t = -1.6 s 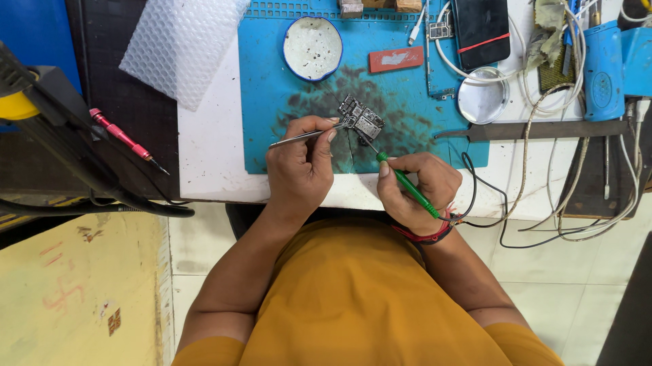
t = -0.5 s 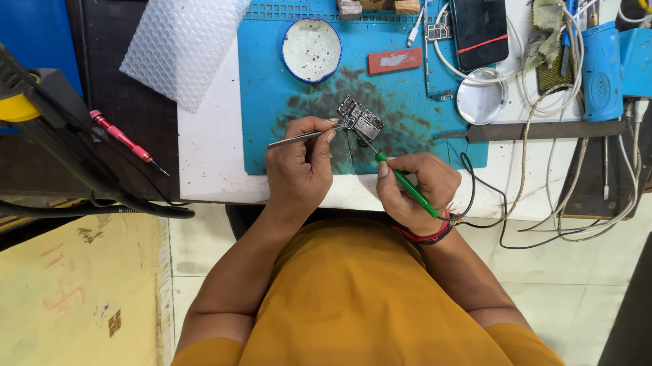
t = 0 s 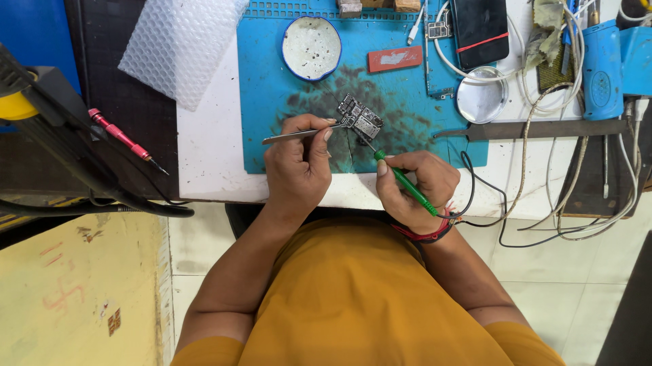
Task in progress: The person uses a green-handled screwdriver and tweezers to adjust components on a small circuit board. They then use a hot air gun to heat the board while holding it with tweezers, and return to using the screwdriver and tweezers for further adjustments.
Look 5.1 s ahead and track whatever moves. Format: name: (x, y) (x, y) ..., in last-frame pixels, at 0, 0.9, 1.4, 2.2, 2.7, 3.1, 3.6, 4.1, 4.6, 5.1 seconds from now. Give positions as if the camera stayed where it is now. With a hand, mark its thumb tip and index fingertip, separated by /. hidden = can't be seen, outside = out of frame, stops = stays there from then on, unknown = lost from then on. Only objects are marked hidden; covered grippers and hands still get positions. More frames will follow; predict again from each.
green-handled screwdriver-like tool: (397, 174) (397, 174) (399, 170) (401, 139) (400, 170) (397, 171) stops
right hand: (381, 162)/(393, 163) (381, 162)/(392, 163) (387, 161)/(395, 157) (389, 159)/(411, 120) (386, 158)/(397, 158) (383, 160)/(392, 161) stops

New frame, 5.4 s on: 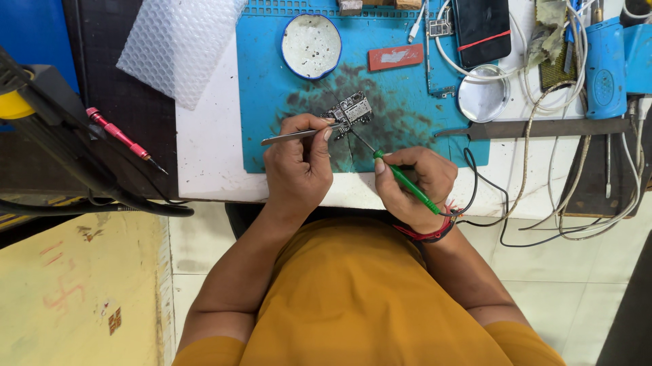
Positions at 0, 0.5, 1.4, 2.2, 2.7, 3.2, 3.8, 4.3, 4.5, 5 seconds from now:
green-handled screwdriver-like tool: (395, 171) (395, 174) (396, 173) (388, 144) (392, 139) (397, 131) (417, 162) stops
metal tweezers: (302, 134) (302, 133) (301, 134) (295, 131) (280, 149) (293, 140) (315, 134) stops
left hand: (327, 128)/(320, 123) (327, 127)/(322, 124) (327, 128)/(320, 123) (320, 133)/(318, 125) (306, 142)/(299, 134) (321, 136)/(315, 124) (342, 131)/(340, 125) stops
right hand: (381, 160)/(390, 160) (379, 161)/(389, 162) (380, 160)/(390, 161) (376, 147)/(374, 127) (373, 146)/(381, 121) (387, 137)/(387, 117) (404, 154)/(410, 146) (398, 152)/(409, 149) stops

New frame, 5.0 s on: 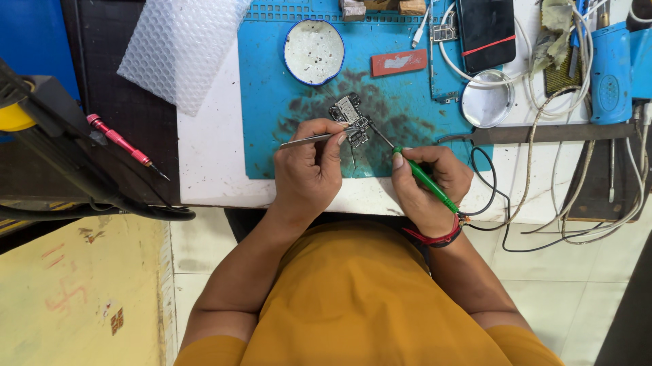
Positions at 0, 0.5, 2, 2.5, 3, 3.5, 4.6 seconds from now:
green-handled screwdriver-like tool: (414, 167) (411, 168) (427, 173) outside outside hidden hidden
metal tweezers: (316, 138) (315, 138) (304, 136) (303, 145) (316, 145) (317, 151) (414, 222)
black and yellow hot air gun: (22, 125) (22, 125) (22, 125) (22, 125) (22, 125) (22, 125) (13, 88)
left hand: (341, 132)/(337, 127) (341, 131)/(337, 126) (332, 130)/(327, 124) (328, 138)/(324, 128) (342, 142)/(336, 134) (350, 149)/(344, 141) (91, 186)/(90, 177)
right hand: (399, 154)/(409, 153) (396, 156)/(407, 155) (413, 158)/(423, 157) outside outside unknown

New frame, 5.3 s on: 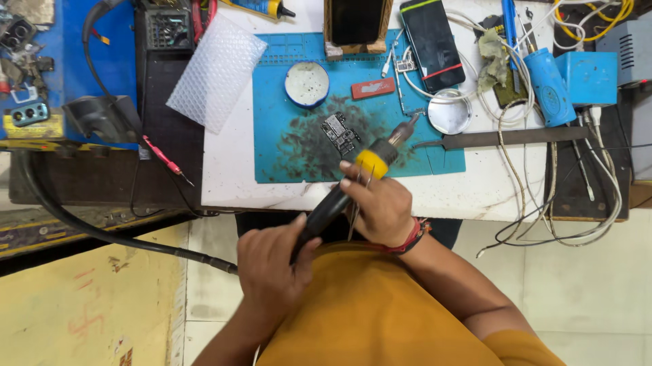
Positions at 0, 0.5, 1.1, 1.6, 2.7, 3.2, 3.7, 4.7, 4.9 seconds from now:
metal tweezers: (359, 201) (308, 208) (362, 140) (389, 130) (376, 134) (378, 135) (365, 147) (376, 132) (374, 133)
black and yellow hot air gun: (359, 178) (298, 168) (294, 58) (281, 46) stops
left hand: (318, 249)/(307, 236) (272, 218)/(256, 178) (296, 2)/(289, 30) outside/(283, 31) (290, 2)/(289, 32) stops
right hand: (344, 192)/(347, 179) (310, 211)/(316, 196) (339, 137)/(350, 112) (376, 119)/(383, 101) (358, 132)/(363, 120) (359, 133)/(363, 121) (356, 147)/(360, 127) (361, 130)/(364, 118) (359, 131)/(361, 118)

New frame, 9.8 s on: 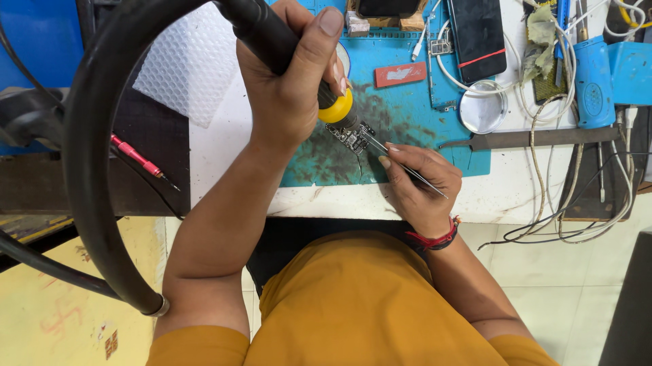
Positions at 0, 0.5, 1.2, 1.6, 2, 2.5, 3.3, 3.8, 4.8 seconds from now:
metal tweezers: (404, 166) (404, 165) (409, 162) (404, 161) (406, 162) (407, 161) (406, 161) (405, 160) (425, 156)
black and yellow hot air gun: (315, 83) (316, 83) (311, 80) (312, 82) (310, 82) (310, 80) (309, 81) (307, 81) (288, 101)
left hand: (331, 22)/(320, 57) (332, 21)/(322, 57) (324, 16)/(315, 52) (324, 17)/(316, 50) (321, 17)/(313, 46) (321, 15)/(313, 47) (320, 16)/(313, 44) (318, 13)/(313, 42) (214, 63)/(254, 81)
right hand: (387, 160)/(391, 149) (388, 159)/(392, 148) (391, 157)/(397, 146) (388, 158)/(392, 147) (388, 157)/(393, 147) (389, 157)/(393, 145) (388, 156)/(393, 145) (389, 155)/(392, 146) (409, 151)/(417, 139)

